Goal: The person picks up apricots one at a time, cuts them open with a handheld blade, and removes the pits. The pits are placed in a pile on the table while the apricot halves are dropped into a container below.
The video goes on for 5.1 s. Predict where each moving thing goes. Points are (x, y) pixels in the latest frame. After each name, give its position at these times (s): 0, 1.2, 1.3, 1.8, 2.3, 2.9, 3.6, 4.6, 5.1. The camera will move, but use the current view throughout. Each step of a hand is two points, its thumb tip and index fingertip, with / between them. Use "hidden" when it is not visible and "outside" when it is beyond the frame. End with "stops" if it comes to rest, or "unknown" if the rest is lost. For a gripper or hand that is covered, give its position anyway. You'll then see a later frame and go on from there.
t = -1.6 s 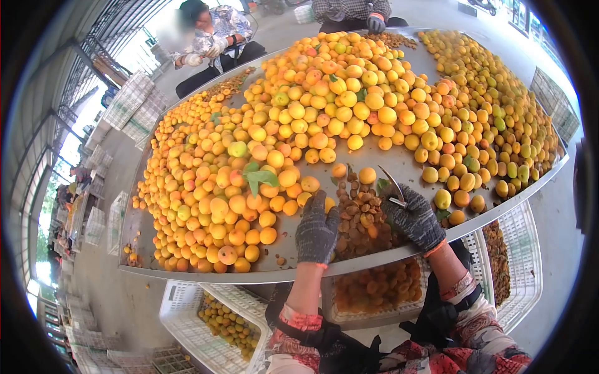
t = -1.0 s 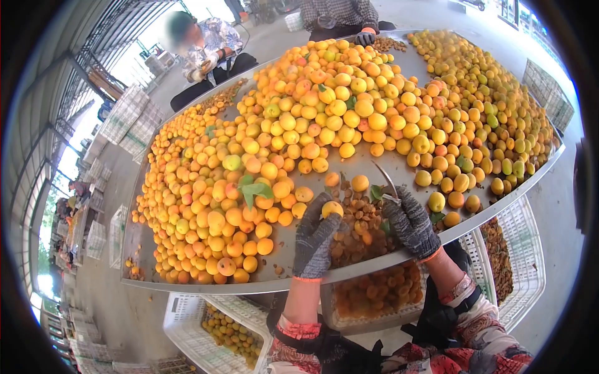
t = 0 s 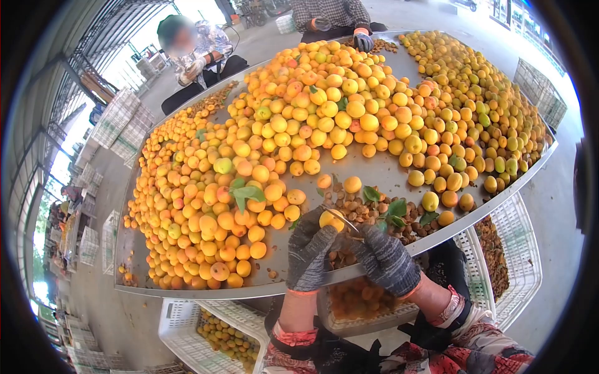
curved knife with red handle: (358, 236) (363, 237) (366, 238) (362, 234) (348, 231) (352, 232) (346, 234) (358, 236) (350, 239)
yellow apricot: (331, 221) (338, 228) (339, 228) (335, 229) (331, 223) (335, 221) (328, 225) (342, 230) (342, 233)
left hand: (330, 228)/(328, 211) (337, 236)/(333, 220) (339, 236)/(333, 221) (336, 233)/(331, 221) (329, 229)/(329, 217) (337, 229)/(335, 215) (326, 231)/(323, 219) (346, 237)/(342, 226) (346, 238)/(341, 227)
right hand: (362, 253)/(360, 230) (373, 264)/(361, 245) (378, 267)/(363, 248) (374, 259)/(361, 241) (355, 259)/(343, 241) (358, 258)/(345, 239) (352, 258)/(343, 237) (373, 261)/(357, 254) (357, 268)/(347, 257)

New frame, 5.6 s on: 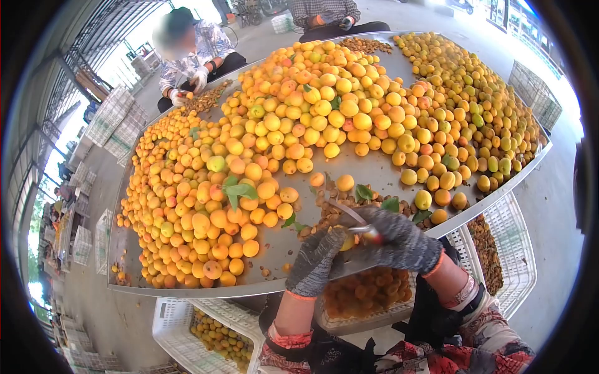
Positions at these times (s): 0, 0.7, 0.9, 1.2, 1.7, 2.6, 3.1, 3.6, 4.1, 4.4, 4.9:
curved knife with red handle: (363, 228) (374, 211) (391, 213) (392, 217) (382, 215) (410, 178) (392, 190) (383, 189) (394, 196) (379, 171) (377, 190)
yellow apricot: (346, 240) (344, 231) (368, 229) (370, 232) (362, 229) (343, 231) (347, 238) (351, 239) (350, 238) (352, 243) (350, 243)
left hand: (333, 234)/(341, 231) (331, 241)/(321, 224) (348, 256)/(347, 244) (362, 260)/(360, 248) (356, 262)/(360, 243) (339, 229)/(330, 214) (336, 241)/(333, 218) (338, 236)/(337, 218) (334, 241)/(335, 216) (338, 239)/(339, 217) (341, 244)/(337, 218)
right hand: (361, 257)/(357, 213) (359, 239)/(359, 215) (387, 231)/(378, 213) (388, 234)/(378, 218) (375, 233)/(370, 215) (396, 180)/(389, 167) (380, 191)/(367, 175) (367, 196)/(358, 182) (377, 190)/(373, 179) (370, 173)/(361, 168) (371, 179)/(367, 173)

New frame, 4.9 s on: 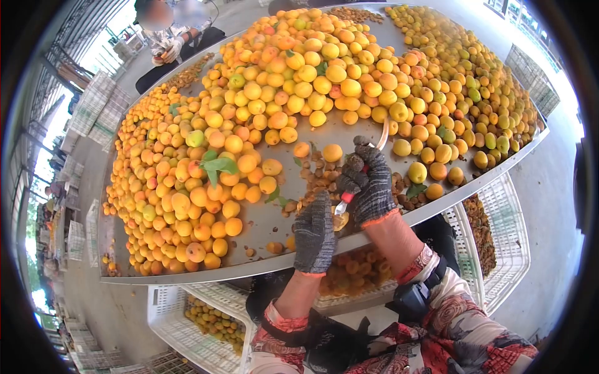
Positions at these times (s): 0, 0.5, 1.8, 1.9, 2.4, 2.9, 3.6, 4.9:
curved knife with red handle: (368, 161) (339, 218) (355, 191) (361, 190) (335, 221) (335, 223) (332, 215) (330, 209)
orange apricot: (233, 226) (233, 226) (221, 227) (222, 227) (300, 204) (306, 211) (313, 201) (309, 198)
left hand: (329, 221)/(324, 192) (321, 210)/(311, 191) (255, 222)/(236, 214) (264, 216)/(246, 207) (301, 219)/(291, 192) (308, 226)/(303, 200) (307, 206)/(309, 189) (305, 205)/(307, 194)
right hand: (361, 148)/(357, 142) (336, 226)/(332, 206) (362, 204)/(358, 181) (365, 206)/(362, 180) (344, 241)/(338, 215) (346, 241)/(340, 217) (339, 242)/(328, 218) (337, 233)/(330, 200)

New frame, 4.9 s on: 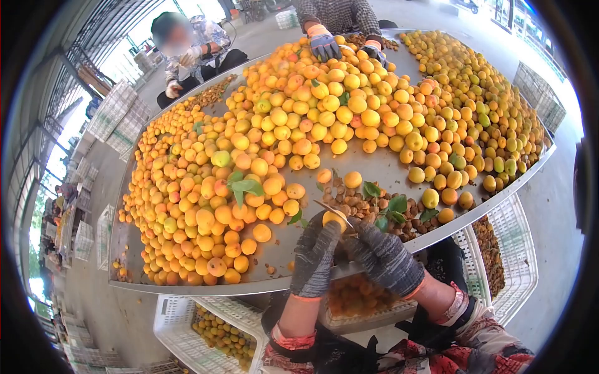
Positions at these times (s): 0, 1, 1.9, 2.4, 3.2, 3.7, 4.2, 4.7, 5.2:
curved knife with red handle: (353, 231) (351, 228) (359, 235) (376, 224) (382, 205) (394, 271) (391, 285) (391, 279) (403, 267)
orange apricot: (334, 221) (332, 220) (333, 227) (321, 223) (343, 228) (318, 219) (323, 209) (317, 205) (330, 205)
left hand: (331, 226)/(332, 217) (335, 228)/(334, 216) (340, 236)/(336, 221) (324, 225)/(329, 216) (317, 225)/(337, 216) (315, 219)/(322, 203) (328, 208)/(321, 193) (328, 206)/(318, 193) (339, 208)/(326, 190)
right hand: (359, 252)/(353, 222) (363, 259)/(350, 234) (373, 264)/(357, 249) (372, 252)/(367, 227) (366, 240)/(363, 210) (386, 286)/(380, 270) (383, 297)/(373, 279) (387, 290)/(375, 277) (401, 289)/(385, 266)

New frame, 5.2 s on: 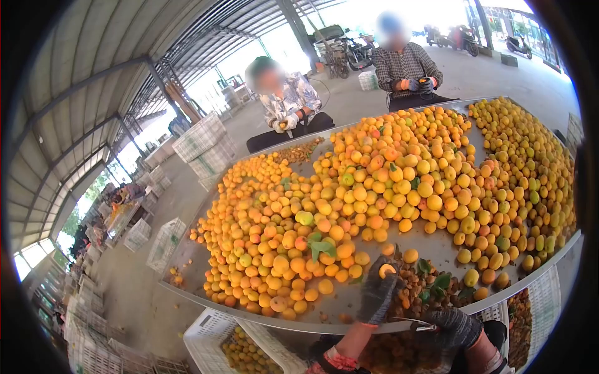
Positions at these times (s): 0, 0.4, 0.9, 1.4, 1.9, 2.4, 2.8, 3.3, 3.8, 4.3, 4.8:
curved knife with red handle: (427, 326) (417, 321) (422, 313) (543, 243) (522, 315) (525, 330) (519, 335) (525, 310) (536, 302) (515, 297) (466, 242)
orange apricot: (387, 271) (388, 270) (390, 265) (389, 268) (381, 275) (385, 275) (387, 277) (388, 278) (386, 279) (391, 274) (410, 283)
left hand: (393, 275)/(386, 259) (394, 275)/(387, 261) (396, 269)/(391, 257) (392, 272)/(388, 260) (382, 274)/(380, 262) (387, 275)/(384, 263) (388, 277)/(384, 264) (389, 278)/(387, 267) (389, 278)/(386, 268) (388, 275)/(391, 265) (418, 285)/(414, 276)
right hand: (420, 343)/(414, 324) (412, 330)/(406, 314) (418, 329)/(413, 307) (546, 241)/(539, 216) unknown

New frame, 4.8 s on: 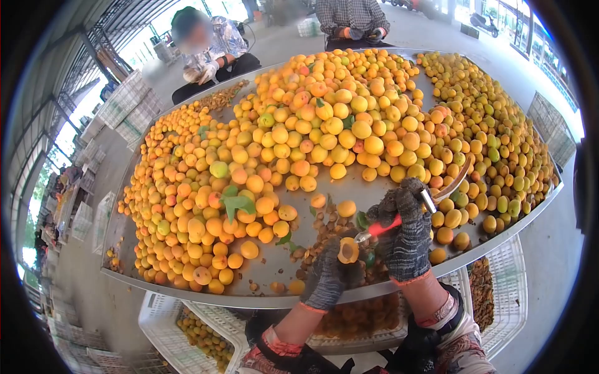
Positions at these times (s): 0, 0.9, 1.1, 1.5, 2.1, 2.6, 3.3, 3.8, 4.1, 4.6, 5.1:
curved knife with red handle: (423, 203) (391, 206) (407, 199) (406, 202) (391, 213) (381, 224) (353, 237) (354, 232) (356, 232) (346, 242) (348, 241)
orange apricot: (348, 250) (342, 242) (337, 236) (373, 270) hidden hidden hidden hidden hidden hidden hidden
orange apricot with red blush: (281, 228) (281, 228) (281, 228) (281, 228) (281, 228) (281, 228) (320, 223) (329, 228) (334, 233) (318, 225) (328, 230)
left hand: (359, 252)/(354, 240) (336, 229)/(347, 232) (326, 224)/(338, 227) (374, 269)/(374, 253) (370, 314)/(373, 287) (283, 245)/(268, 230) (315, 227)/(319, 208) (326, 231)/(324, 211) (329, 234)/(331, 219) (306, 231)/(324, 215) (325, 241)/(329, 224)
right hand: (401, 195)/(403, 185) (374, 209)/(369, 200) (374, 202)/(379, 190) (386, 213)/(386, 199) (374, 224)/(373, 211) (369, 238)/(367, 222) (357, 257)/(357, 228) (355, 250)/(351, 232) (356, 250)/(351, 234) (348, 259)/(344, 240) (348, 261)/(345, 245)

